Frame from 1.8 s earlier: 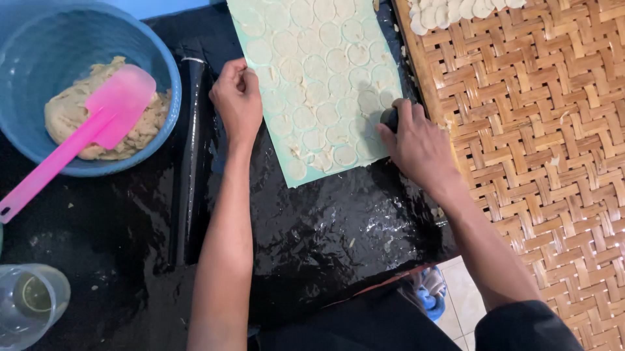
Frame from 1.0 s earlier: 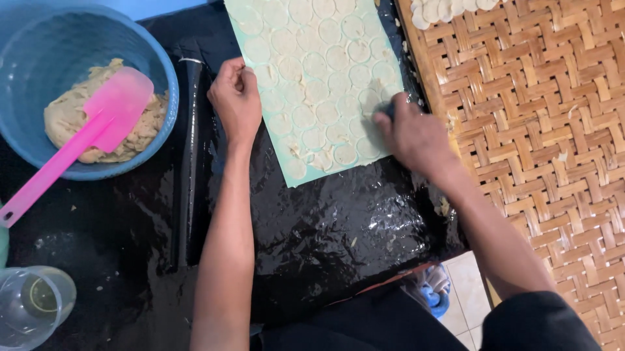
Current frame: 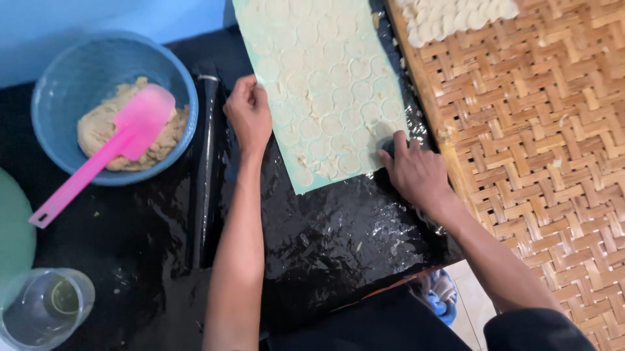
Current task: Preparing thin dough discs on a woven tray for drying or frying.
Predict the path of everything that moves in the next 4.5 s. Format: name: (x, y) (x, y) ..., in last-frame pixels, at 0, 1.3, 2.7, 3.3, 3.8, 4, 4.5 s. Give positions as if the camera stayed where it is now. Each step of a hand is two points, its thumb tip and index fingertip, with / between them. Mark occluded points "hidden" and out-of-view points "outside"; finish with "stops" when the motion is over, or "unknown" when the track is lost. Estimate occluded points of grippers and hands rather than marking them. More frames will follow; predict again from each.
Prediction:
pink spatula: (125, 138) (142, 115) (340, 102) (329, 86) (323, 84) (329, 87) (325, 89)
black round dough cutter: (390, 148) (386, 27) stops
left hand: (260, 85)/(261, 79) (267, 100)/(267, 96) (267, 87)/(270, 84) (264, 87)/(267, 86) (265, 88)/(268, 86) stops
right hand: (381, 153)/(402, 143) (76, 186)/(99, 175) (363, 142)/(352, 131) (347, 117)/(343, 92) (344, 112)/(340, 89) (352, 114)/(348, 91) (347, 111)/(344, 100)

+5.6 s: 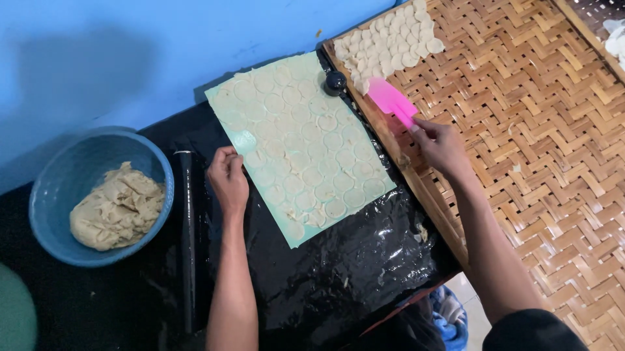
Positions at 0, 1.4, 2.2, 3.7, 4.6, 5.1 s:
pink spatula: (397, 107) (303, 159) (339, 145) (310, 167) (309, 181) (347, 156)
thin dough disc: (254, 159) (263, 153) (299, 125) (365, 89) stops
thin dough disc: hidden hidden hidden (268, 175) (272, 176) (312, 140)
right hand: (413, 130)/(415, 122) (326, 182)/(321, 167) (362, 175)/(355, 163) (336, 192)/(332, 173) (339, 200)/(332, 184) (376, 185)/(367, 173)

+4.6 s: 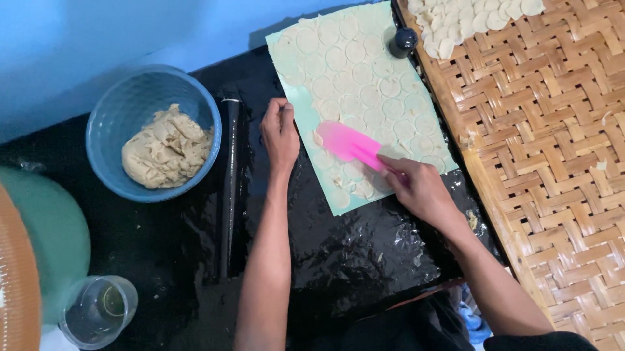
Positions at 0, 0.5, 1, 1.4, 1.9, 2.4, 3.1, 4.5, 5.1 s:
pink spatula: (357, 149) (404, 126) (496, 76) (498, 73) (495, 93) (497, 102) (437, 110) (387, 129) (384, 128)
green mat with rolled dough: (359, 105) (359, 105) (359, 105) (359, 105) (360, 109) (333, 111) (356, 108) stops
thin dough disc: (318, 138) (367, 104) (464, 45) (460, 48) (455, 46) stops
left hand: (289, 104)/(291, 107) (288, 104)/(293, 108) (287, 105)/(294, 109) (287, 105)/(294, 110) (300, 111)/(296, 103) (271, 118)/(269, 112) (295, 99)/(295, 92) (299, 103)/(299, 99) (299, 103)/(299, 99)
right hand: (387, 175)/(382, 156) (432, 163)/(423, 149) (512, 109)/(511, 99) (505, 104)/(512, 90) (504, 131)/(510, 109) (502, 145)/(512, 125) (457, 148)/(460, 126) (411, 161)/(408, 140) (405, 159)/(403, 140)

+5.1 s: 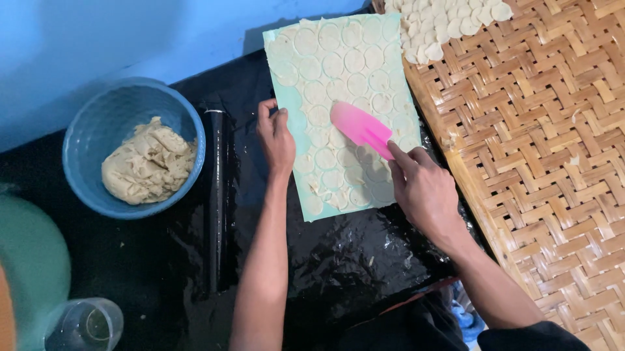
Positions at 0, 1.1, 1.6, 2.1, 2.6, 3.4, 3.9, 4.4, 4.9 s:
pink spatula: (369, 134) (381, 124) (484, 67) (485, 59) (376, 105) (360, 110) (360, 108) (354, 106) (353, 110)
thin dough disc: (318, 116) (340, 103) (454, 36) (444, 40) stops
right hand: (391, 164)/(389, 145) (406, 160)/(399, 146) (495, 100)/(501, 87) (492, 98)/(496, 78) (401, 139)/(399, 118) (383, 144)/(381, 123) (384, 142)/(382, 122) (379, 138)/(376, 118) (377, 141)/(372, 127)

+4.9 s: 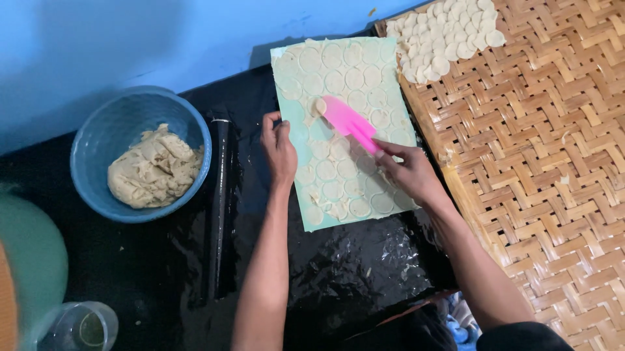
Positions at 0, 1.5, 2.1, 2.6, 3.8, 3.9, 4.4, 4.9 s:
pink spatula: (354, 126) (481, 89) (492, 83) (492, 80) (338, 109) (335, 111) (340, 117) (342, 109)
thin dough disc: (320, 106) (457, 58) (463, 53) (463, 53) (463, 53) (463, 53) hidden hidden
right hand: (377, 155)/(372, 142) (492, 119)/(496, 107) (497, 119)/(503, 100) (497, 118)/(505, 102) (361, 141)/(358, 124) (361, 141)/(357, 124) (364, 144)/(362, 129) (366, 138)/(363, 121)

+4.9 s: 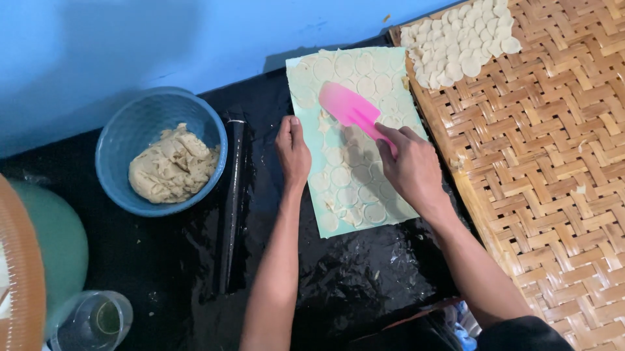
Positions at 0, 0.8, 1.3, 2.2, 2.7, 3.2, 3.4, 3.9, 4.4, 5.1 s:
pink spatula: (357, 112) (344, 115) (369, 121) (514, 94) (519, 95) (516, 87) (525, 92) (498, 92) (374, 106) (348, 107)
thin dough disc: (307, 98) (308, 96) (331, 104) (478, 64) (483, 66) (481, 63) (488, 67) hidden hidden hidden
left hand: (294, 118)/(301, 127) (295, 118)/(301, 128) (306, 119)/(293, 96) (312, 126)/(300, 101) (312, 126)/(302, 102) (312, 125)/(303, 102) (311, 125)/(302, 102) (300, 119)/(297, 101) (300, 117)/(303, 107) (299, 118)/(301, 106)
right hand: (381, 141)/(378, 125) (374, 149)/(365, 133) (399, 155)/(390, 142) (523, 130)/(526, 119) (528, 123)/(532, 114) (529, 118)/(530, 107) (532, 120)/(537, 109) (508, 128)/(515, 112) (395, 140)/(393, 121) (370, 140)/(368, 122)

